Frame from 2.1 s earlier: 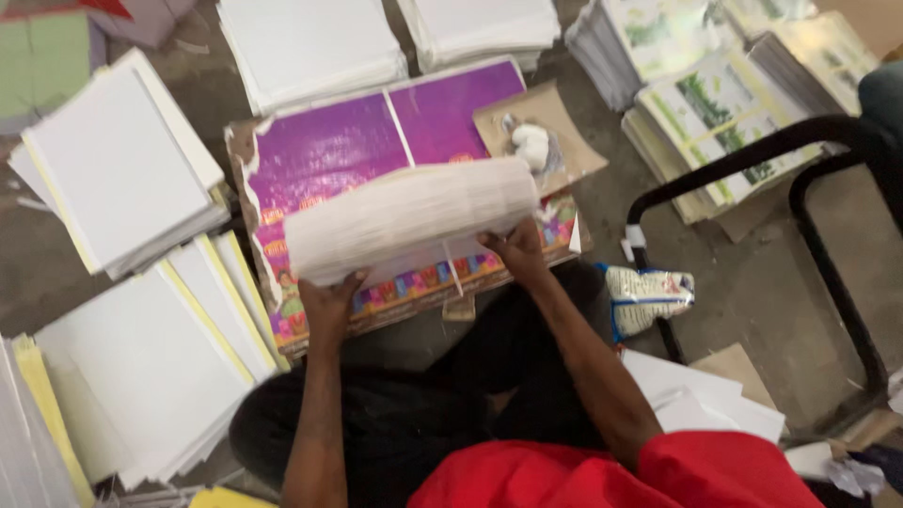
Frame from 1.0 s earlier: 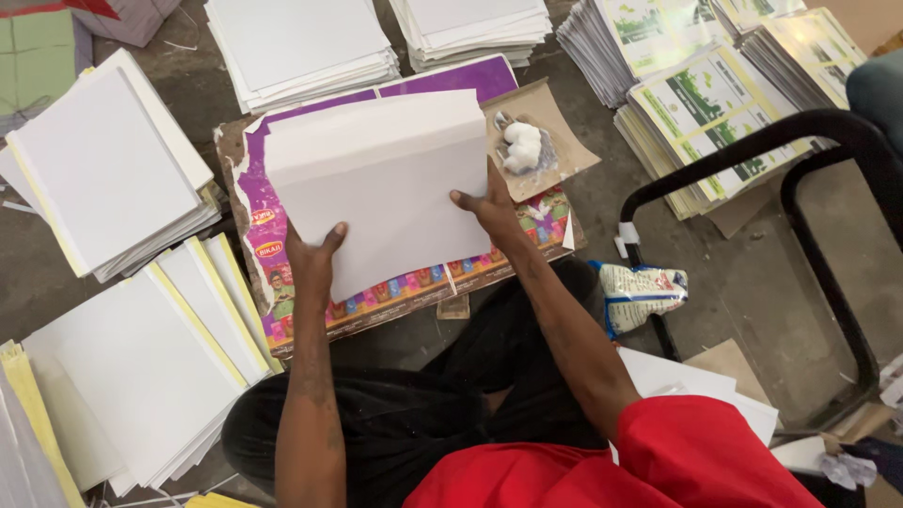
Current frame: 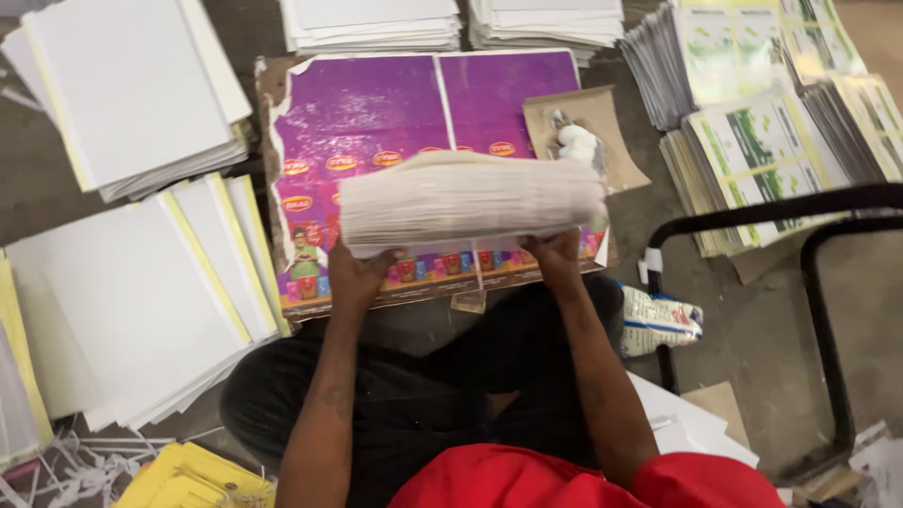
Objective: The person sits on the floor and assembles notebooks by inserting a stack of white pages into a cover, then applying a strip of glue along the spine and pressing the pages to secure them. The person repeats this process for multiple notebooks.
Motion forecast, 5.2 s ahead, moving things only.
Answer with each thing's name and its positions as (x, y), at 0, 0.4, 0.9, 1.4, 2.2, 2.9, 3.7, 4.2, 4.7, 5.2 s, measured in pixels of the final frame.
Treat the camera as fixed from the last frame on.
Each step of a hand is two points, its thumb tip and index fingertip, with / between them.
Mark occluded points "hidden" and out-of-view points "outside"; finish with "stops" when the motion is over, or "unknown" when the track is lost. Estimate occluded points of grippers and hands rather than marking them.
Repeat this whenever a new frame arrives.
stack of white paper sheets with printed fronts: (468, 206) (504, 279) (503, 263) (462, 205) (423, 271) (410, 275) (422, 280) stops
left hand: (399, 248)/(386, 228) (411, 274)/(393, 254) (406, 273)/(383, 245) (396, 256)/(359, 219) (421, 322)/(394, 320) (419, 335)/(410, 333) (425, 342)/(418, 334) (423, 347)/(414, 336) (420, 353)/(427, 342) (432, 360)/(427, 344)
right hand: (519, 239)/(530, 217) (560, 261)/(571, 241) (558, 252)/(565, 233) (511, 241)/(516, 226) (459, 226)/(461, 185) (447, 230)/(458, 185) (494, 270)/(491, 264) (483, 274)/(516, 253) (489, 244)/(512, 228) (485, 241)/(501, 230)

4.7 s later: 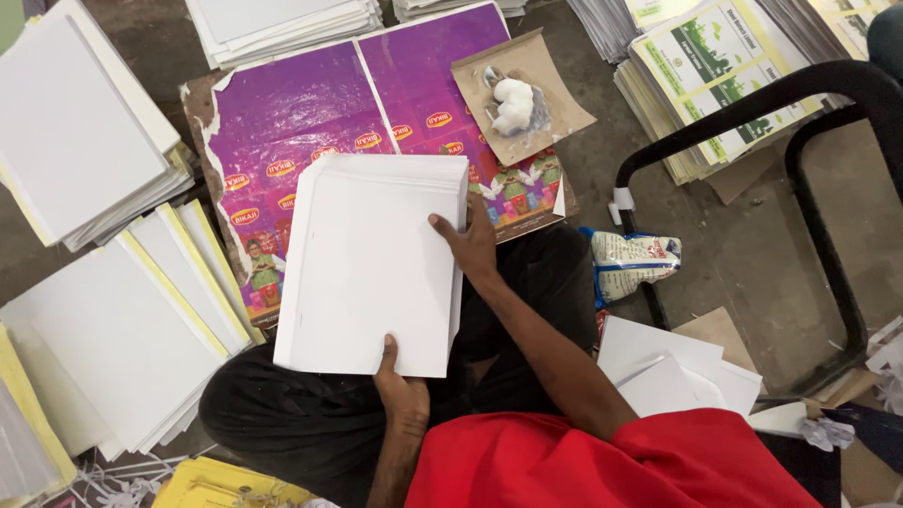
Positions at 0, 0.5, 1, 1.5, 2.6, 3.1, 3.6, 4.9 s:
stack of white paper sheets with printed fronts: (374, 264) (379, 263) (439, 258) (439, 265) (393, 188) (358, 152) (389, 172) (383, 184)
left hand: (386, 336)/(398, 323) (401, 340)/(400, 325) (341, 307)/(395, 307) (403, 294)/(390, 289) (359, 252)/(339, 231) (326, 192)/(274, 163) (356, 233)/(313, 194) (350, 230)/(309, 198)
right hand: (433, 217)/(456, 197) (428, 215)/(447, 200) (463, 203)/(471, 184) (459, 214)/(481, 171) (453, 183)/(463, 95) (414, 131)/(427, 86) (451, 184)/(462, 122) (462, 181)/(457, 84)

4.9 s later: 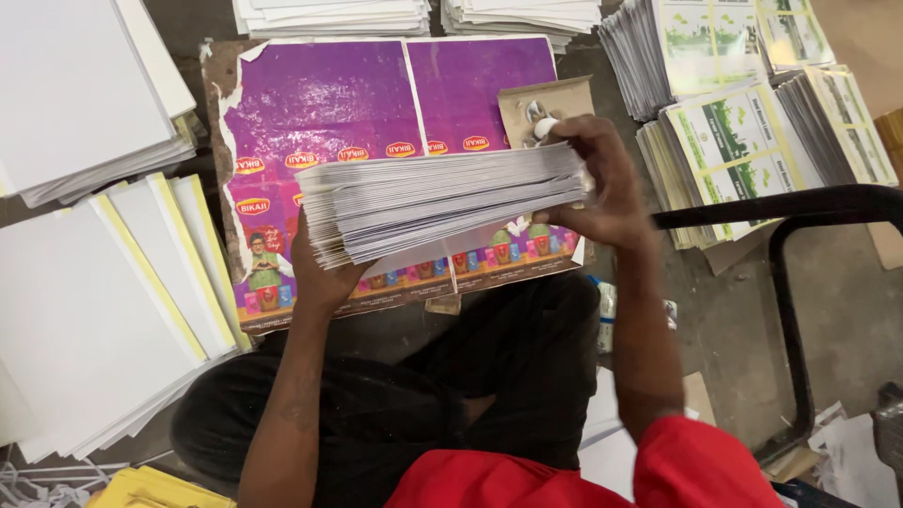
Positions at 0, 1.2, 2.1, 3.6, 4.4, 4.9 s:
stack of white paper sheets with printed fronts: (440, 207) (425, 210) (422, 218) (450, 220) (440, 211) (440, 205)
left hand: (384, 244)/(344, 199) (389, 248)/(342, 203) (378, 277)/(343, 218) (377, 276)/(355, 250) (376, 259)/(362, 238) (375, 254)/(353, 236)
right hand: (531, 226)/(558, 128) (433, 257)/(425, 150) (423, 246)/(421, 169) (531, 241)/(546, 215) (507, 240)/(515, 212) (502, 232)/(506, 214)

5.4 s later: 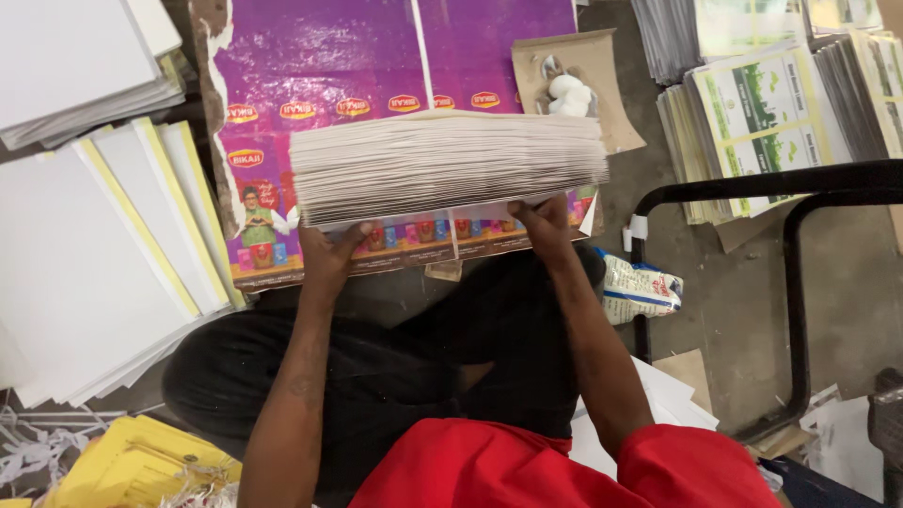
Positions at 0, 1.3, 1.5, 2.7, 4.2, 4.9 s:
stack of white paper sheets with printed fronts: (446, 172) (510, 177) (509, 180) (414, 170) (409, 161) (397, 170)
left hand: (371, 222)/(350, 195) (363, 233)/(335, 186) (367, 232)/(337, 187) (355, 125)/(353, 76) (362, 107)/(357, 73) (349, 287)/(318, 250)
right hand: (509, 205)/(512, 190) (584, 197)/(585, 174) (585, 194)/(598, 168) (438, 261)/(457, 246) (425, 247)/(430, 228) (446, 269)/(452, 215)

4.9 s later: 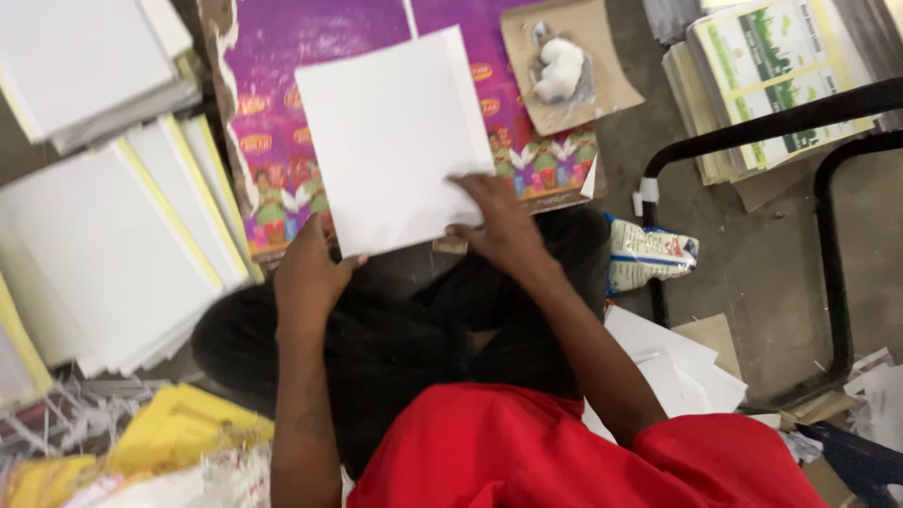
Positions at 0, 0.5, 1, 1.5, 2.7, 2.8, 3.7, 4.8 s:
stack of white paper sheets with printed fronts: (397, 141) (396, 137) (399, 138) (407, 131) (405, 134) (403, 134) (418, 134) (410, 135)
left hand: (363, 260)/(332, 227) (358, 248)/(340, 244) (357, 251)/(337, 250) (299, 160)/(306, 119) (305, 63)/(310, 55) (305, 65)/(307, 56) (471, 140)/(469, 130) (464, 149)/(484, 112)
right hand: (453, 235)/(453, 180) (486, 230)/(490, 164) (489, 222)/(492, 163) (475, 218)/(477, 169) (488, 218)/(482, 188) (489, 218)/(482, 188) (507, 215)/(496, 194) (627, 60)/(606, 34)

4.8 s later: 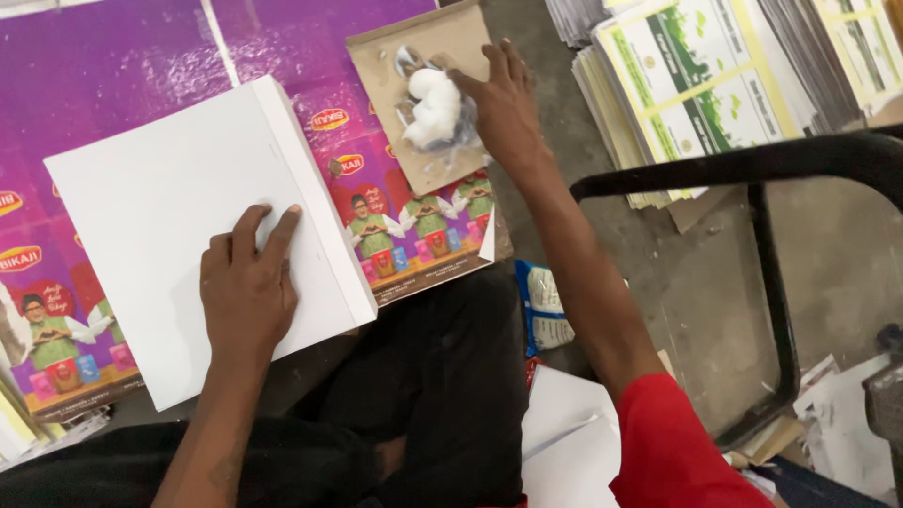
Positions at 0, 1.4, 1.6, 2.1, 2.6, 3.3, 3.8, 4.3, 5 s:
left hand: (279, 258)/(292, 211) (284, 251)/(274, 205) (283, 249)/(272, 208) (281, 259)/(269, 225) (278, 259)/(269, 223) (274, 252)/(266, 223) (266, 234)/(260, 234) (271, 235)/(261, 229) (288, 220)/(257, 233)
right hand: (484, 98)/(454, 70) (297, 128)/(272, 107) (322, 186)/(302, 165) (398, 327)/(358, 306) (329, 261)/(328, 201) (309, 256)/(308, 189) (298, 268)/(338, 213) (298, 273)/(323, 206) (316, 233)/(317, 165)

